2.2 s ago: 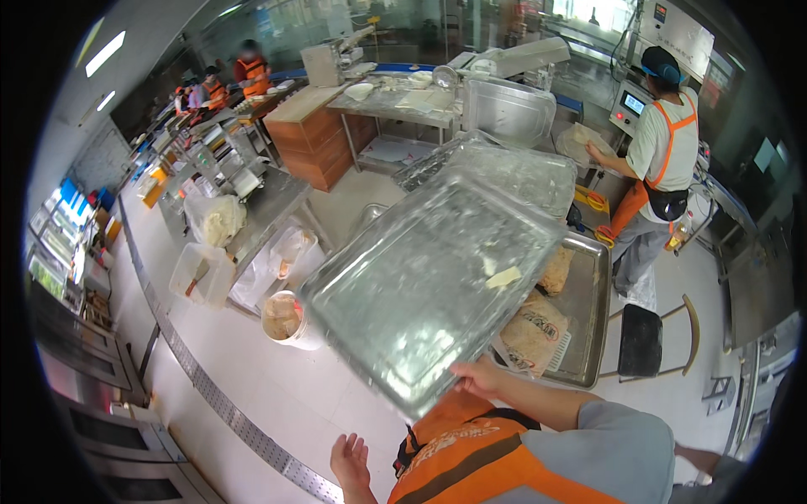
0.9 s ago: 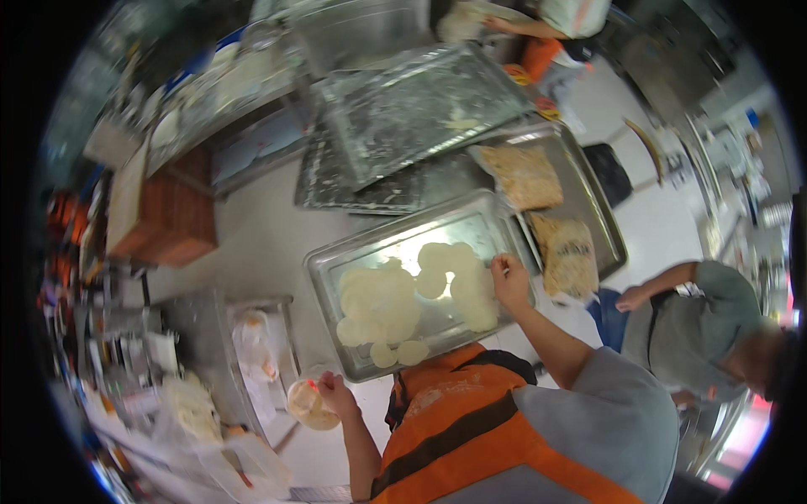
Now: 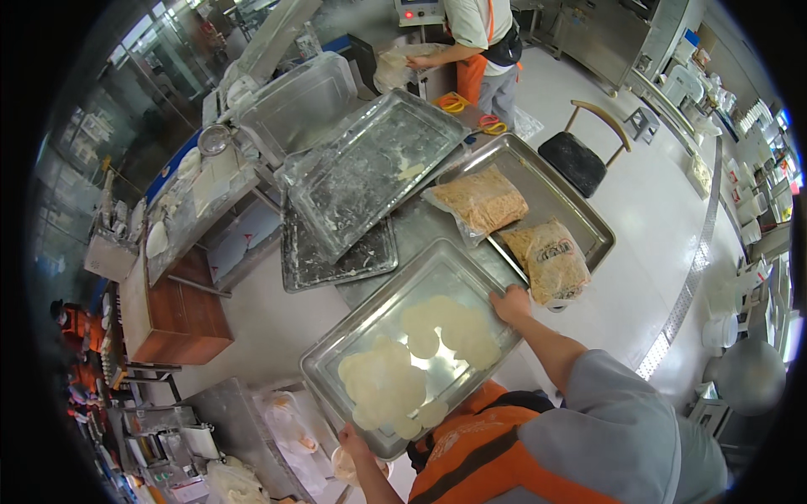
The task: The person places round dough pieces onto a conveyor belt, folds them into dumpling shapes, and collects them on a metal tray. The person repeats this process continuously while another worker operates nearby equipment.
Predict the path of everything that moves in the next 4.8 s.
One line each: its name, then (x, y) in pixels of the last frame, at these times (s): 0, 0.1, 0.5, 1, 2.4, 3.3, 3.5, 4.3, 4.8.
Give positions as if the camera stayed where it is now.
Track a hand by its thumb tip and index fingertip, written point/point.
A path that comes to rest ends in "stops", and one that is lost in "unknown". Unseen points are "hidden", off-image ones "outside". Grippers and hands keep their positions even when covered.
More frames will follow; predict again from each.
metal tray of dough rounds: (411, 346) (415, 354) (441, 378) (601, 371) (728, 218) (691, 105) (679, 88) (611, 35) (588, 11)
left hand: (346, 422)/(351, 424) (340, 425)/(345, 426) (320, 412)/(324, 409) (419, 330)/(413, 334) (685, 198)/(675, 199) (653, 107)/(646, 110) (642, 91)/(635, 93) (589, 43)/(585, 49) (562, 20)/(558, 23)
right hand: (494, 295)/(509, 292) (496, 296)/(510, 296) (544, 319)/(549, 323) (623, 390)/(609, 397) (706, 342)/(701, 344) (714, 178)/(710, 181) (704, 158)/(700, 161) (643, 68)/(641, 72) (622, 49)/(623, 53)

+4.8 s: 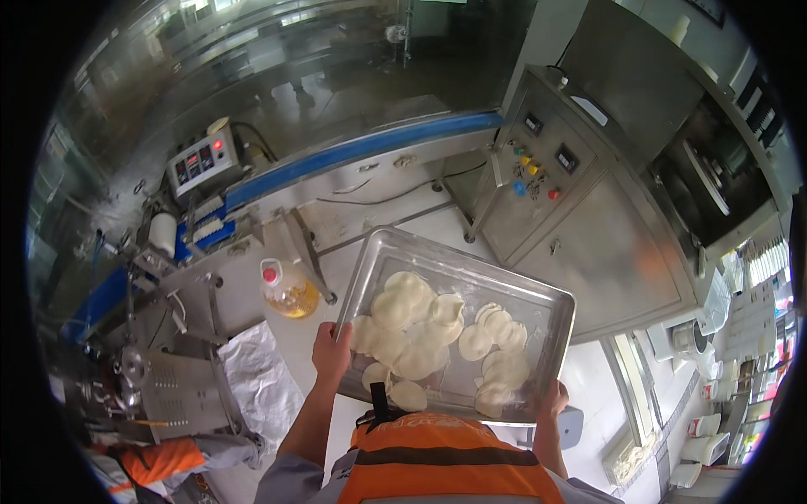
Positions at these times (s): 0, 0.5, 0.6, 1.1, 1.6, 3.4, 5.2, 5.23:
metal tray of dough rounds: (451, 328) (422, 204) (416, 187) (421, 135) (425, 127) (390, 120) stops
small stack of dough rounds: hidden hidden hidden hidden hidden (320, 156) (241, 231) (240, 229)
left hand: (347, 329)/(337, 332) (327, 236)/(323, 247) (326, 208)/(322, 219) (361, 122)/(349, 127) (356, 137)/(344, 135) (310, 157)/(321, 148) (237, 233)/(240, 231) (235, 232)/(239, 228)
right hand: (551, 379)/(549, 381) (530, 225)/(529, 232) (521, 213)/(520, 220) (501, 182)/(498, 189) (476, 156)/(488, 148) (321, 149)/(320, 140) (237, 206)/(240, 199) (237, 208)/(238, 201)

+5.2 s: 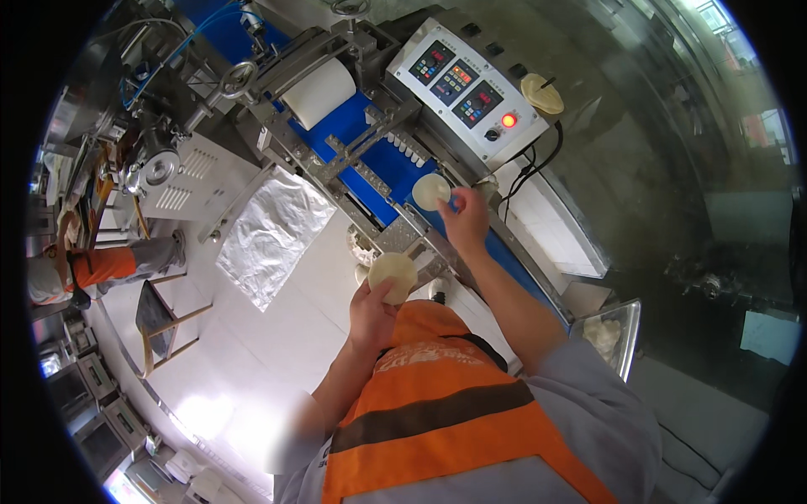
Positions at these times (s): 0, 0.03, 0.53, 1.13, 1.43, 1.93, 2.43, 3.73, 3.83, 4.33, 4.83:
small stack of dough rounds: (392, 276) (392, 275) (497, 290) (533, 317) (486, 289) (397, 287) (379, 294) (445, 206) (451, 205) (553, 240) (553, 240)
large stack of dough rounds: hidden hidden hidden hidden hidden hidden hidden hidden hidden (624, 337) (603, 329)
round dough wrapper: (431, 192) (428, 192) (464, 199) (464, 199) (464, 199) (464, 199) (464, 199) hidden hidden hidden hidden
round dough wrapper: hidden hidden hidden hidden (501, 273) (464, 216) (430, 192) (424, 169) stops
left hand: (384, 279)/(393, 265) (384, 277)/(396, 263) (447, 288)/(458, 266) (463, 299)/(460, 286) (425, 278)/(434, 264) (363, 278)/(379, 261) (371, 290)/(379, 269) (397, 285)/(400, 271) (398, 284)/(399, 268) (436, 279)/(438, 265) (480, 296)/(483, 285)
right hand: (436, 205)/(448, 198) (430, 217)/(442, 208) (452, 288)/(457, 277) (478, 297)/(474, 292) (502, 278)/(489, 266) (481, 206)/(465, 199) (437, 197)/(442, 196) (440, 204)/(449, 201) (442, 207)/(456, 198) (545, 290)/(544, 288) (604, 322)/(610, 329)

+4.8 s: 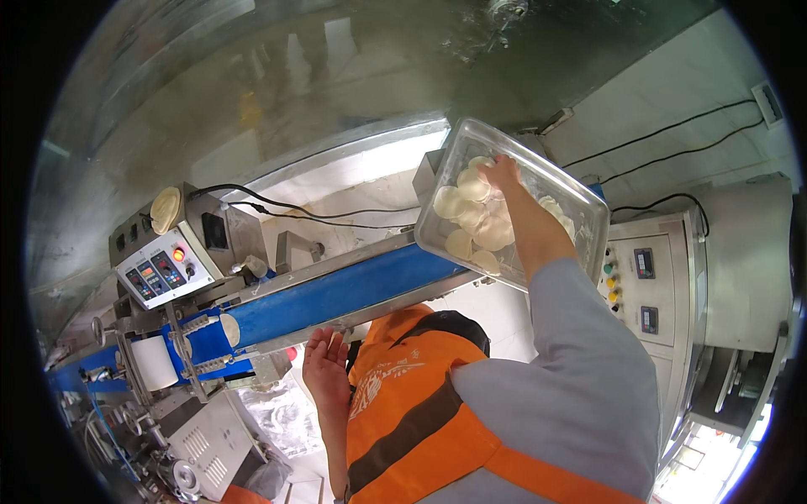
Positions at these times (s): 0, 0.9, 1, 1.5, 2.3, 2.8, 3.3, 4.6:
large stack of dough rounds: (478, 179) (500, 178) (500, 177) (327, 352) (261, 454) (244, 460) (233, 452) (251, 465)
round dough wrapper: hidden hidden hidden hidden (242, 329) (212, 368) stops
left hand: (320, 345)/(318, 331) (346, 331)/(346, 317) (360, 319)/(362, 303) (308, 309)/(343, 283) (273, 444)/(268, 409) (260, 442)/(252, 404) (255, 429)/(250, 387) (279, 449)/(260, 412)
right hand: (479, 166)/(497, 158) (492, 181)/(487, 166) (491, 181)/(485, 163) (357, 314)/(348, 301) (246, 320)/(255, 315) (252, 375)/(245, 360) (283, 424)/(273, 420) (247, 313)/(250, 300)

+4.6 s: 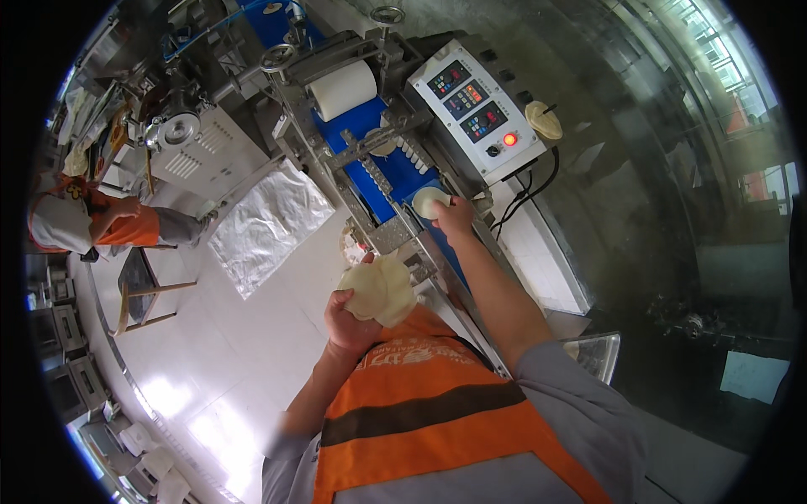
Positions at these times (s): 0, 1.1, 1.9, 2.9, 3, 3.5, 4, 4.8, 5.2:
large stack of dough rounds: (378, 290) (407, 273) (403, 281) (382, 279) (384, 276) (404, 264) (417, 271) (382, 257) (390, 270)
round dough wrapper: hidden hidden (459, 275) (432, 204) (431, 202) (428, 189) stops
round dough wrapper: hidden hidden hidden hidden hidden hidden hidden (452, 224) (428, 203)
left hand: (348, 293)/(374, 256) (382, 278)/(412, 247) (383, 277)/(408, 246) (346, 271)/(380, 245) (339, 263)/(382, 242) (369, 266)/(405, 241) (394, 261)/(424, 250) (352, 253)/(370, 226) (357, 265)/(381, 239)
right hand: (432, 202)/(439, 201) (403, 294)/(414, 288) (497, 269)/(454, 251) (443, 205)/(453, 210) (443, 205)/(455, 207) (395, 285)/(407, 282) (431, 277)/(426, 277) (469, 223)/(462, 212) (436, 200)/(446, 199)

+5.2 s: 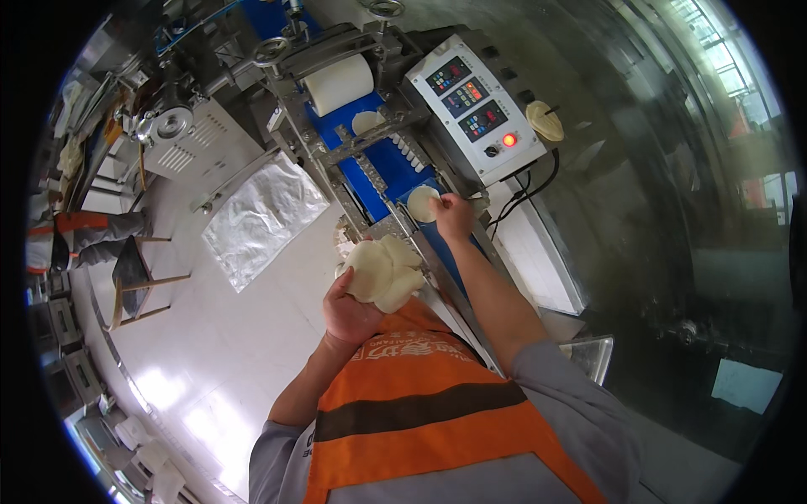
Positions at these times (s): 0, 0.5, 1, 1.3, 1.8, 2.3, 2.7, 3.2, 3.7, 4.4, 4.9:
large stack of dough rounds: (383, 273) (386, 262) (411, 267) (412, 288) (390, 287) (390, 282) (415, 283) (416, 283) (402, 282) (380, 283) (383, 276)
round dough wrapper: hidden hidden hidden (457, 261) (430, 199) (424, 195) (424, 195) (424, 195) (424, 195) (424, 195) hidden
round dough wrapper: hidden hidden hidden hidden hidden hidden (437, 255) (480, 243) (450, 220) (425, 201) (424, 201)
left hand: (350, 268)/(374, 242) (339, 256)/(394, 242) (387, 269)/(425, 258) (399, 275)/(419, 256) (379, 282)/(395, 259) (378, 284)/(391, 257) (397, 270)/(417, 252) (399, 259)/(426, 255) (390, 276)/(417, 261) (359, 281)/(385, 260) (346, 255)/(387, 247)
right hand: (432, 199)/(442, 197) (390, 282)/(396, 267) (412, 289)/(413, 277) (467, 245)/(451, 241) (436, 199)/(441, 191) (423, 231)/(423, 229) (444, 263)/(448, 255) (470, 250)/(473, 243) (422, 272)/(413, 270) (436, 199)/(441, 195) (425, 228)/(436, 218)

